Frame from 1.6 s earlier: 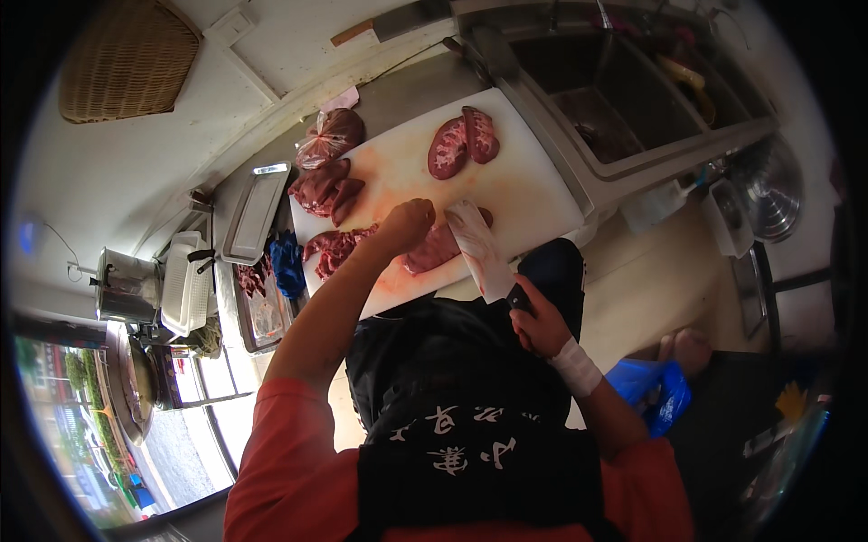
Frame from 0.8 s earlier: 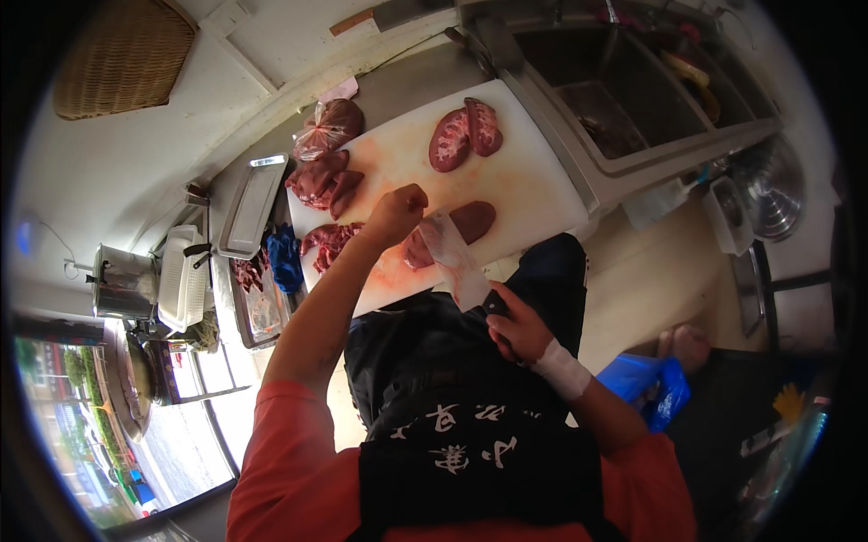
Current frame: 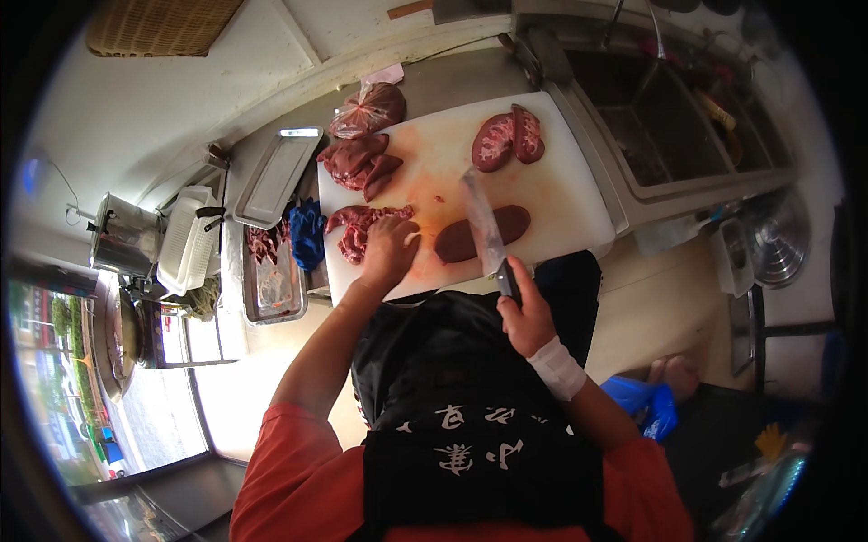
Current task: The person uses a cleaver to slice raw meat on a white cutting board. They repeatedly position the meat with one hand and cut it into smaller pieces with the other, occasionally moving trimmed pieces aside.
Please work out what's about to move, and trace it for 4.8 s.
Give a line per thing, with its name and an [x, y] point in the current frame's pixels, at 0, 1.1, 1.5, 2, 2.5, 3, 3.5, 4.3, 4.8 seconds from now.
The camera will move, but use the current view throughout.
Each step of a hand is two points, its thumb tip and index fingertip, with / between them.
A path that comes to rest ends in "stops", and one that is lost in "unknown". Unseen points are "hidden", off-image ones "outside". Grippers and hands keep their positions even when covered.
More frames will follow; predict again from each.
steel cleaver with black handle: [486, 228] [459, 227] [395, 245] [384, 244] [473, 232] [405, 248] [362, 260] [547, 208] [696, 417]
heap of red and white meat scraps: [361, 228] [374, 230] [370, 243] [372, 252] [376, 247] [385, 254] [339, 256] [532, 165] [715, 408]
left hand: [421, 240]/[416, 227] [352, 215]/[341, 208] [365, 227]/[359, 217] [370, 242]/[368, 236] [369, 233]/[366, 222] [383, 241]/[370, 235] [346, 234]/[339, 225] [547, 165]/[537, 144] [725, 396]/[729, 376]
right hand: [503, 300]/[511, 259] [485, 297]/[483, 254] [440, 302]/[427, 261] [448, 288]/[425, 257] [510, 295]/[507, 255] [447, 305]/[441, 264] [387, 310]/[379, 270] [540, 286]/[562, 238] [650, 446]/[675, 442]

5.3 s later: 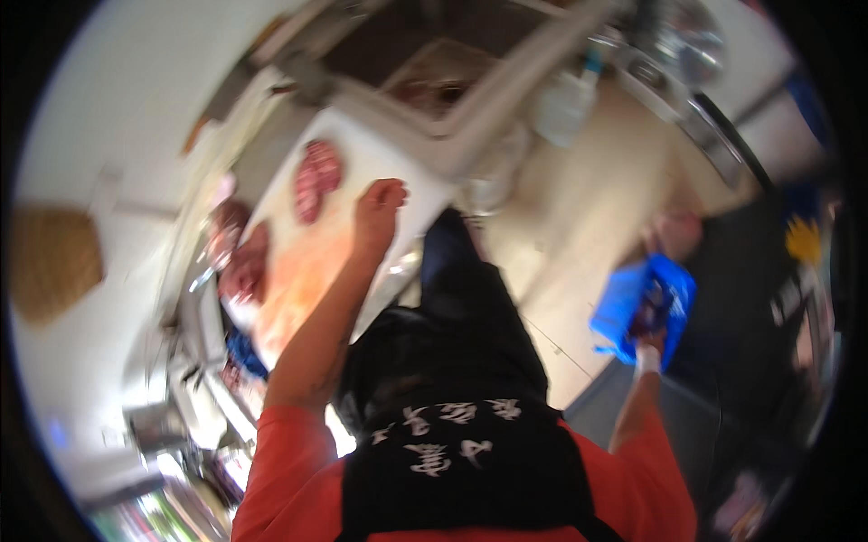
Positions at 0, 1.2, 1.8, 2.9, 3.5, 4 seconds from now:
steel cleaver with black handle: hidden [523, 127] [356, 201] [356, 241] [373, 252] [349, 236]
red kidney half with white core: [308, 192] [304, 214] [334, 263] [324, 261] [331, 259] [332, 259]
left hand: [397, 188]/[402, 187] [309, 209]/[310, 208] [358, 279]/[331, 264] [356, 294]/[344, 274] [349, 281]/[331, 256] [350, 286]/[337, 262]
right hand: [639, 322]/[653, 314] [553, 220]/[562, 175] [415, 253]/[405, 213] [407, 280]/[400, 247] [426, 296]/[421, 261] [404, 276]/[395, 242]

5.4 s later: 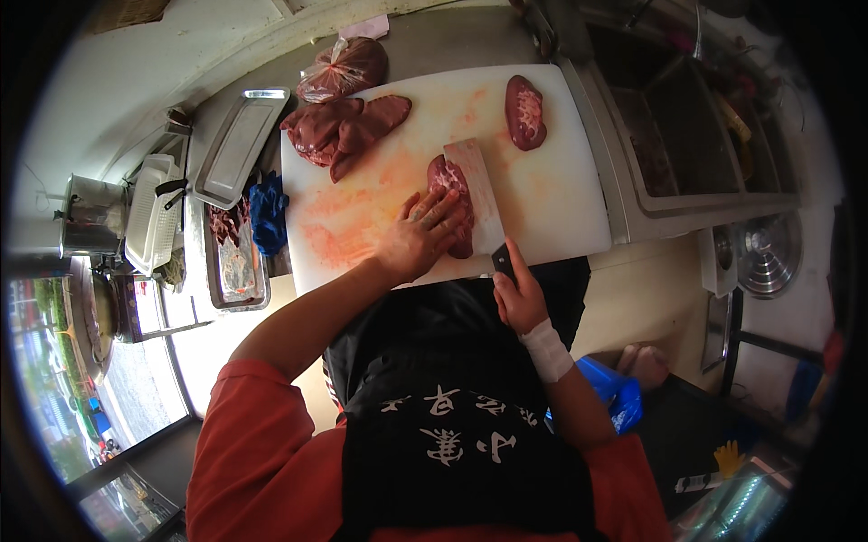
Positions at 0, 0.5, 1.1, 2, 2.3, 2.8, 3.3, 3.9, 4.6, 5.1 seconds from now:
steel cleaver with black handle: [477, 199] [477, 220] [460, 209] [486, 279] [503, 232] [490, 204] [481, 200] [476, 207] [467, 198] [461, 204]
small red and white meat trimming: hidden hidden [445, 186] [351, 203] stops
left hand: [450, 239]/[460, 211] [446, 239]/[460, 213] [449, 236]/[460, 206] [368, 209]/[373, 205] [415, 207]/[415, 187] [445, 233]/[452, 200] stops
right hand: [499, 281]/[508, 244] [494, 288]/[502, 249] [486, 282]/[491, 244] [532, 350]/[533, 309] [521, 312]/[532, 272] [504, 278]/[518, 243] [499, 275]/[511, 240] [496, 282]/[507, 246] [493, 272]/[499, 236] [491, 274]/[493, 239]

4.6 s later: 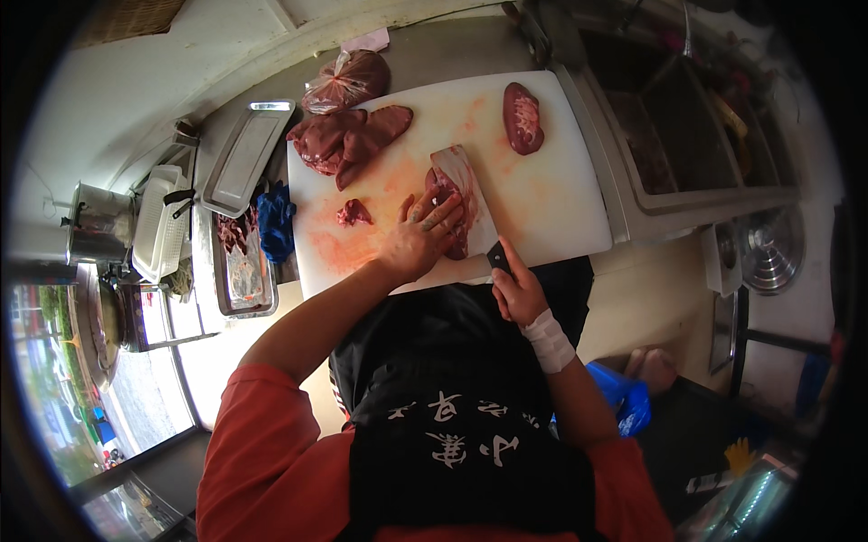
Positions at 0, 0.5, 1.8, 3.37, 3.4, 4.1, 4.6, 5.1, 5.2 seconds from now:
steel cleaver with black handle: [469, 203] [463, 209] [506, 271] [559, 210] [564, 207] [507, 230] [505, 227] [492, 211] [494, 231]
red kidney half with white core: [448, 211] [452, 214] [451, 205] [495, 202] [501, 203] [478, 221] stops
left hand: [447, 240]/[460, 209] [447, 237]/[457, 207] [418, 234]/[411, 226] [492, 192]/[490, 189] [497, 190]/[495, 189] [456, 264]/[459, 230] [454, 267]/[454, 236] stops
right hand: [496, 274]/[501, 239] [495, 276]/[495, 242] [541, 348]/[543, 307] [557, 290]/[560, 269] [561, 289]/[566, 268] [524, 300]/[534, 262] [524, 298]/[535, 259] [518, 280]/[524, 242] [524, 300]/[528, 261]

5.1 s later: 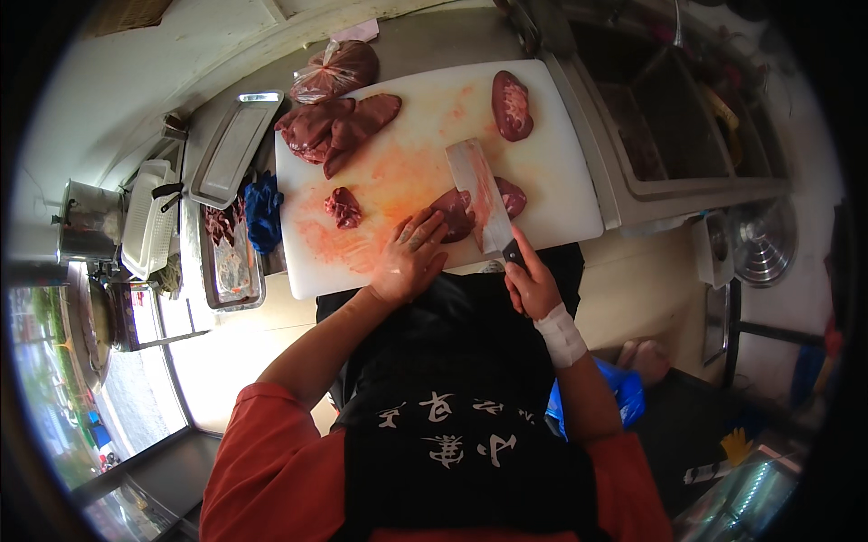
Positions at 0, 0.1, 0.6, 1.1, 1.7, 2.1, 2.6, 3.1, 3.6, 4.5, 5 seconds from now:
steel cleaver with black handle: [481, 198] [484, 218] [475, 219] [468, 223] [467, 245] [454, 232] [412, 240] [474, 227] [470, 232] [448, 226] [394, 230]
left hand: [443, 257]/[443, 226] [442, 257]/[443, 227] [436, 255]/[440, 230] [429, 251]/[438, 231] [429, 254]/[438, 231] [430, 253]/[439, 226] [403, 222]/[394, 217] [393, 225]/[394, 211] [423, 251]/[429, 230] [422, 251]/[429, 231] [388, 221]/[385, 211]
right hand: [509, 267]/[514, 229] [515, 288]/[518, 248] [507, 287]/[510, 248] [503, 293]/[505, 253] [503, 313]/[504, 271] [488, 299]/[490, 257] [445, 295]/[445, 252] [499, 298]/[505, 257] [498, 303]/[505, 262] [483, 293]/[485, 253] [424, 285]/[425, 246]

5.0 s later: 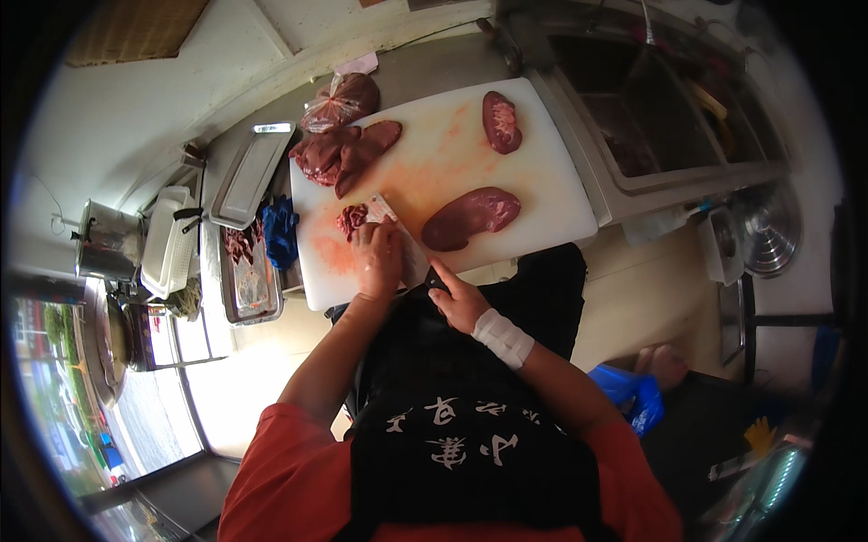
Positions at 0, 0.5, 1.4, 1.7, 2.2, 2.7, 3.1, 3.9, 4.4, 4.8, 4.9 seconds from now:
steel cleaver with black handle: [401, 244] [486, 224] [456, 238] [453, 243] [415, 235] [546, 222] [548, 224] [488, 229] [485, 237] [462, 206] [465, 215]
left hand: [396, 236]/[392, 227] [403, 239]/[404, 226] [429, 258]/[433, 242] [428, 258]/[434, 242] [399, 243]/[399, 231] [484, 220]/[485, 191] [497, 215]/[496, 203] [439, 254]/[440, 228] [434, 254]/[435, 231] stops
right hand: [431, 294]/[431, 258] [511, 290]/[515, 254] [488, 299]/[490, 262] [486, 302]/[487, 266] [445, 287]/[447, 254] [551, 285]/[563, 256] [555, 291]/[566, 260] [515, 289]/[519, 254] [512, 301]/[517, 266] [491, 266]/[495, 234] [494, 277]/[498, 244]

